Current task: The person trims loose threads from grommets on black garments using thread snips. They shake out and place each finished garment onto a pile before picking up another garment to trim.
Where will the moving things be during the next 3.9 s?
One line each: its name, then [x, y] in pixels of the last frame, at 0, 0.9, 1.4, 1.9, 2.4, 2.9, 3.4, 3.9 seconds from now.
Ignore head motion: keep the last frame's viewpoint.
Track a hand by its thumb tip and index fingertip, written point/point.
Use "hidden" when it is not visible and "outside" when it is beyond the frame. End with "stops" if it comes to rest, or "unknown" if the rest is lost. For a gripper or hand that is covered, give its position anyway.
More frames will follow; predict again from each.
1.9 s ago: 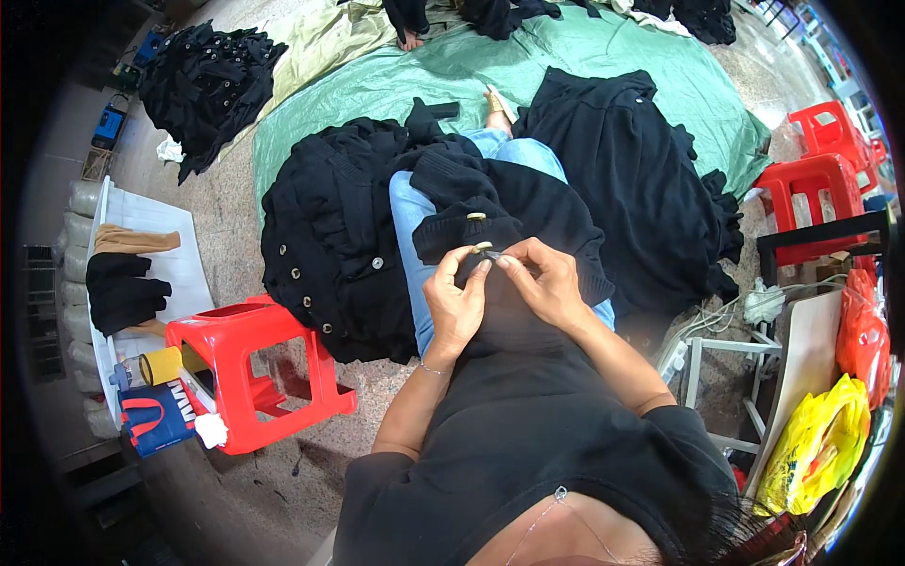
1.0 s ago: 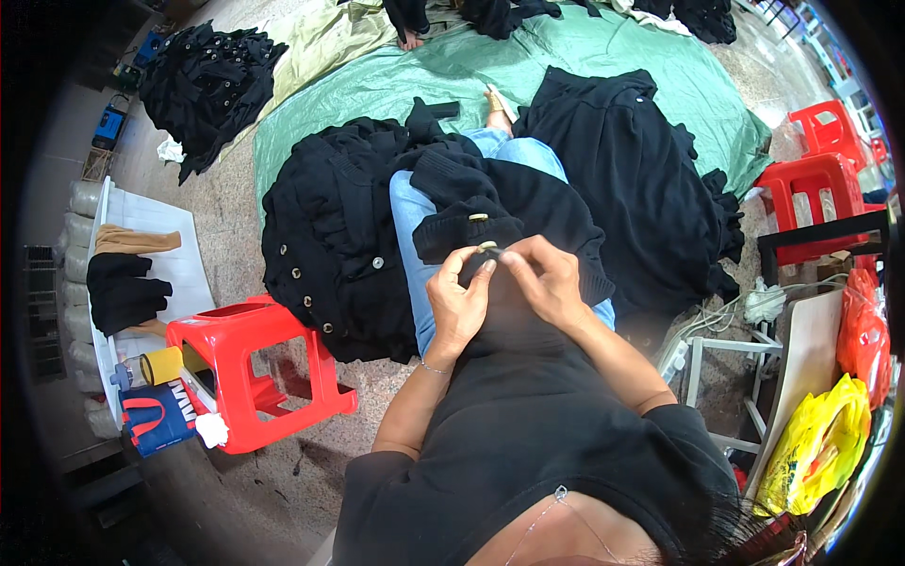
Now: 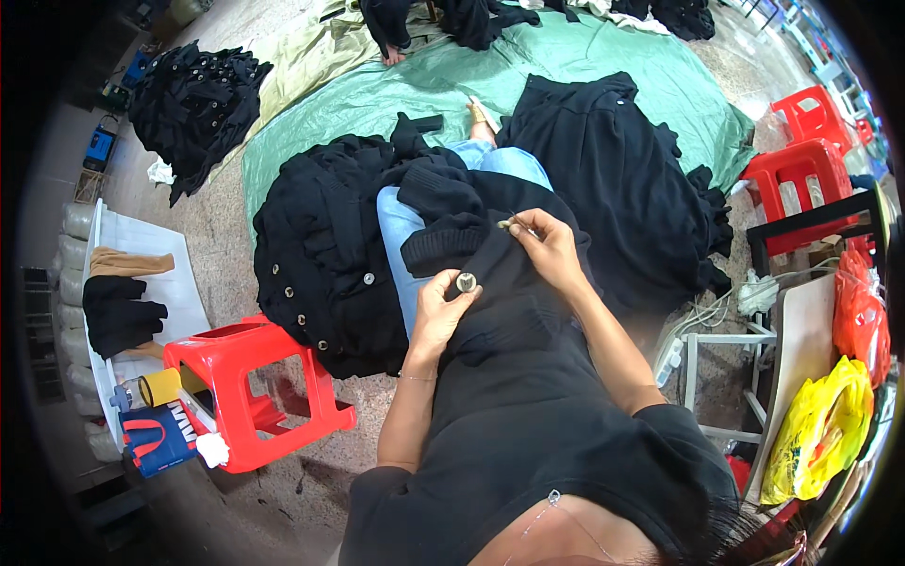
metal thread snips: [529, 231] [568, 198] [495, 272] [509, 252] [491, 267] stops
left hand: [479, 287]/[474, 285] [477, 288]/[470, 277] [484, 286]/[475, 265] stops
right hand: [514, 224]/[513, 222] [551, 200]/[546, 206] [488, 273]/[477, 258] [483, 262]/[480, 261] [491, 272]/[500, 264] stops

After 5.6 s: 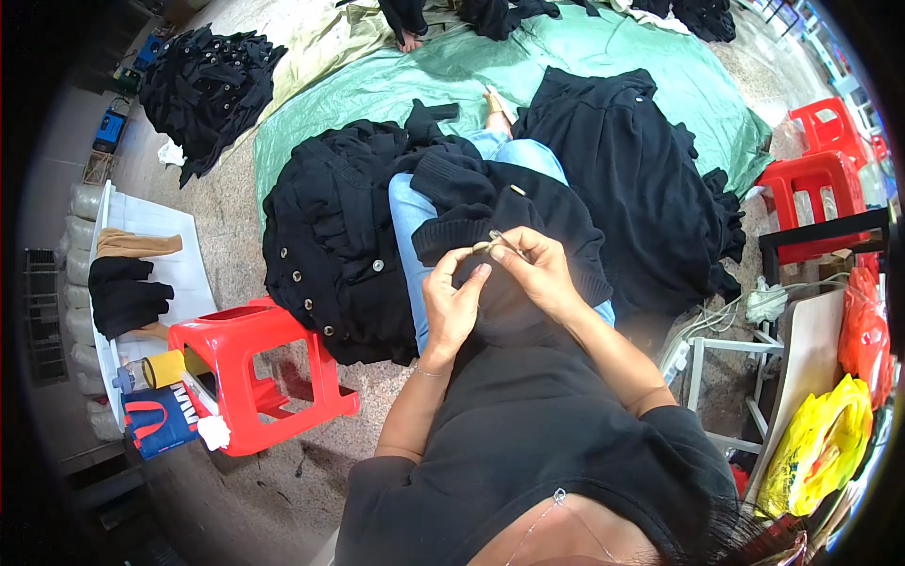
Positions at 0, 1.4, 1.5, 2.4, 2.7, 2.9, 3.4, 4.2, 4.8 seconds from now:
metal thread snips: [509, 246] [499, 259] [498, 259] [556, 193] [522, 259] [511, 266] [519, 246] [502, 258] [501, 258]
left hand: [486, 264]/[480, 249] [482, 265]/[475, 251] [482, 265]/[475, 251] [503, 280]/[498, 263] [487, 269]/[483, 257] [495, 272]/[490, 259] [487, 270]/[483, 253] unknown
right hand: [497, 249]/[492, 246] [496, 266]/[508, 256] [496, 265]/[508, 256] [544, 191]/[550, 173] [523, 262]/[510, 241] [511, 267]/[497, 246] [501, 245]/[499, 246] [499, 266]/[509, 255] [501, 265]/[509, 255]

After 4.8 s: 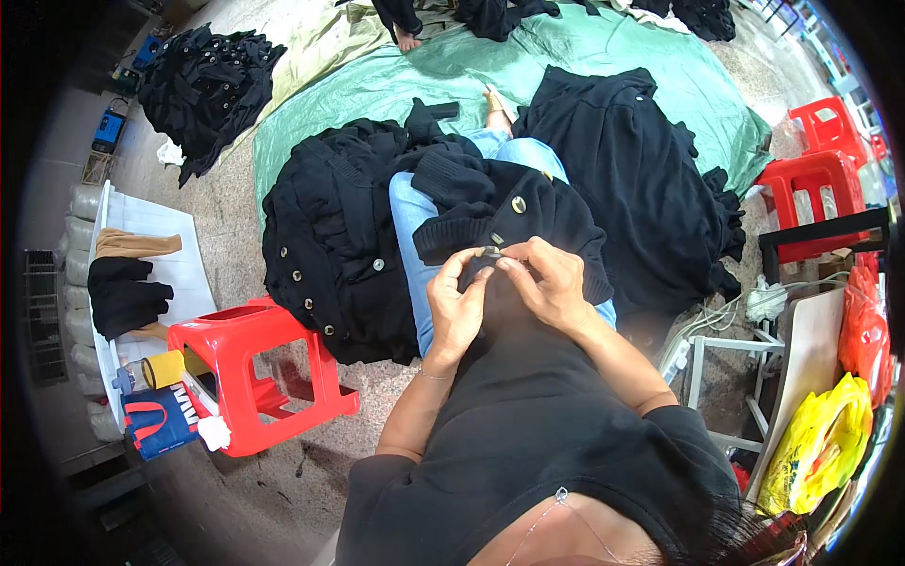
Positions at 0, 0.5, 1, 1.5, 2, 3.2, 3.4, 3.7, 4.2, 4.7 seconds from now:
metal thread snips: [503, 256] [511, 248] [503, 269] [511, 252] [516, 261] [540, 199] [538, 199] [513, 259] [503, 269] [501, 268]
left hand: [489, 267]/[485, 250] [491, 266]/[487, 250] [491, 267]/[490, 255] [491, 267]/[490, 255] [495, 267]/[491, 258] [489, 268]/[489, 256] [483, 266]/[489, 259] [476, 263]/[492, 263] stops
right hand: [503, 264]/[511, 253] [499, 256]/[496, 246] [512, 258]/[504, 249] [499, 257]/[494, 251] [520, 255]/[510, 246] [529, 201]/[534, 195] [534, 210]/[537, 187] [521, 267]/[519, 245] [509, 280]/[507, 257] [508, 280]/[505, 259]

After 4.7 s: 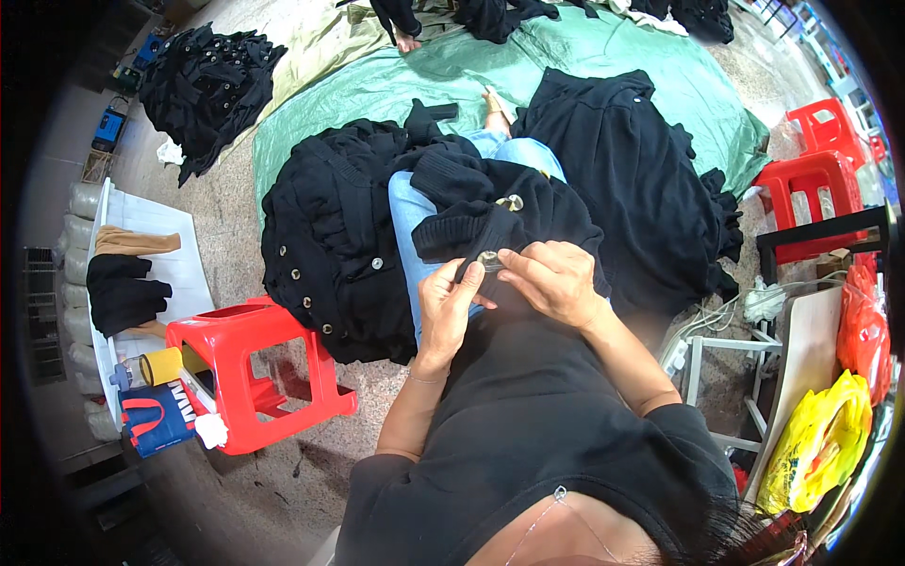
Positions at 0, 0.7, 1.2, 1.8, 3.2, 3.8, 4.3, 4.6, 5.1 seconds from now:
black buttoned knit garment: [509, 229] [509, 225] [509, 224] [505, 226] [508, 227] [515, 235] [517, 244] [522, 233] [654, 118]
metal thread snips: [499, 265] [512, 263] [512, 260] [529, 243] [503, 262] [662, 216] [538, 214] hidden hidden
left hand: [478, 263]/[491, 264] [484, 264]/[496, 262] [499, 278]/[493, 243] [483, 266]/[478, 249] [486, 268]/[481, 251] [595, 341]/[617, 328] [440, 250]/[430, 216] [433, 239]/[428, 219] [453, 31]/[478, 8]
right hand: [506, 276]/[504, 256] [519, 263]/[506, 246] [519, 265]/[511, 249] [515, 242]/[511, 232] [502, 269]/[511, 259] [683, 174]/[652, 171] [534, 220]/[536, 202] [591, 183]/[579, 167] unknown

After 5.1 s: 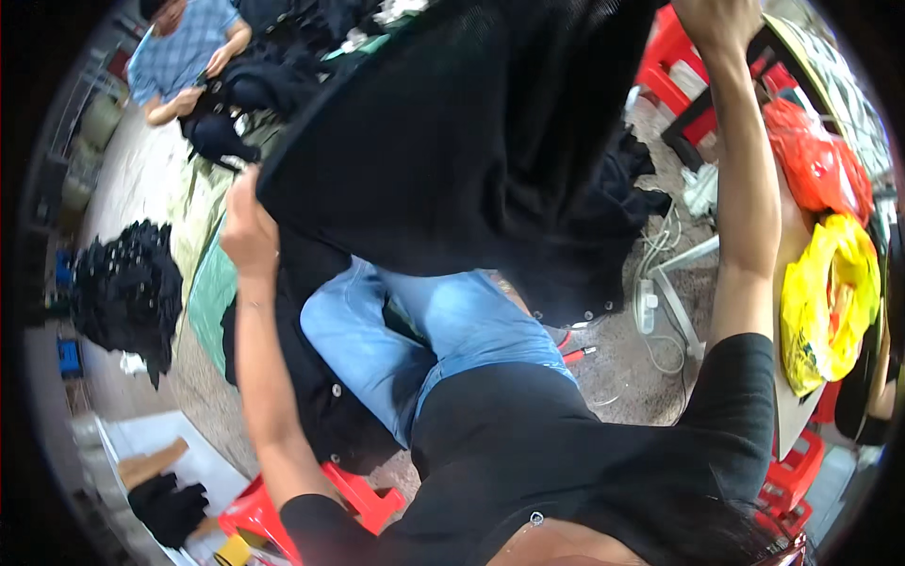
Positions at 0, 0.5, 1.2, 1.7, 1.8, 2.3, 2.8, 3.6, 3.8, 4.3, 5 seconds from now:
black buttoned knit garment: [460, 141] outside [507, 183] stops
black buttoned knit garment: [318, 375] [318, 375] [318, 375] [318, 375] [318, 375] [318, 375] [297, 395] [436, 375] [438, 381] [442, 361] [550, 258]
left hand: [248, 196]/[250, 164] outside [372, 255]/[370, 243] [364, 420]/[356, 417] [362, 416]/[356, 415] [327, 424]/[315, 433] [314, 419]/[315, 422] [358, 369]/[358, 360] [341, 364]/[329, 354] [361, 344]/[345, 329] [167, 501]/[89, 404]

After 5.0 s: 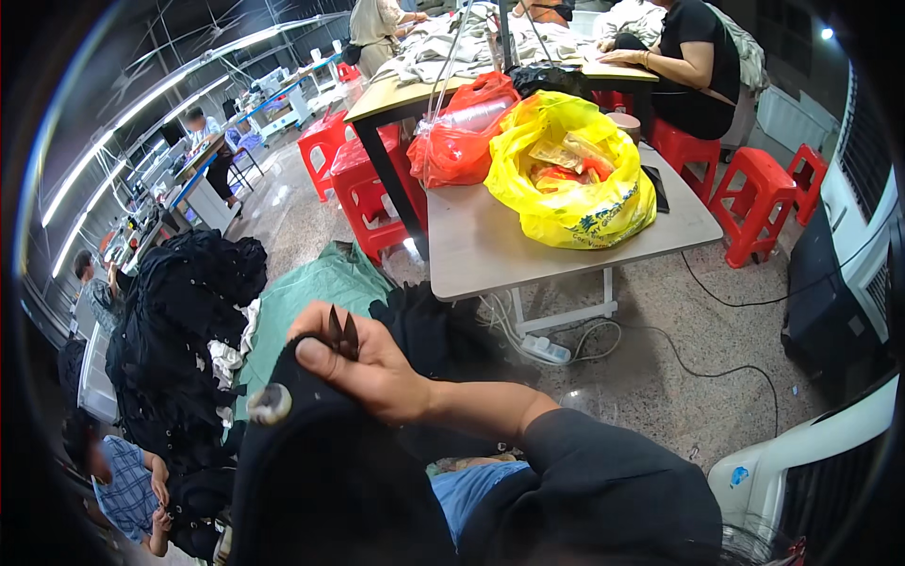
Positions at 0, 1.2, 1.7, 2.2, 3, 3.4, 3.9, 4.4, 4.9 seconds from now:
black buttoned knit garment: [332, 474] [411, 556] outside outside outside outside outside [422, 555] [442, 533]
metal thread snips: [341, 334] hidden outside [401, 560] outside outside outside hidden hidden
right hand: [299, 355]/[290, 348] outside outside outside outside outside outside outside outside

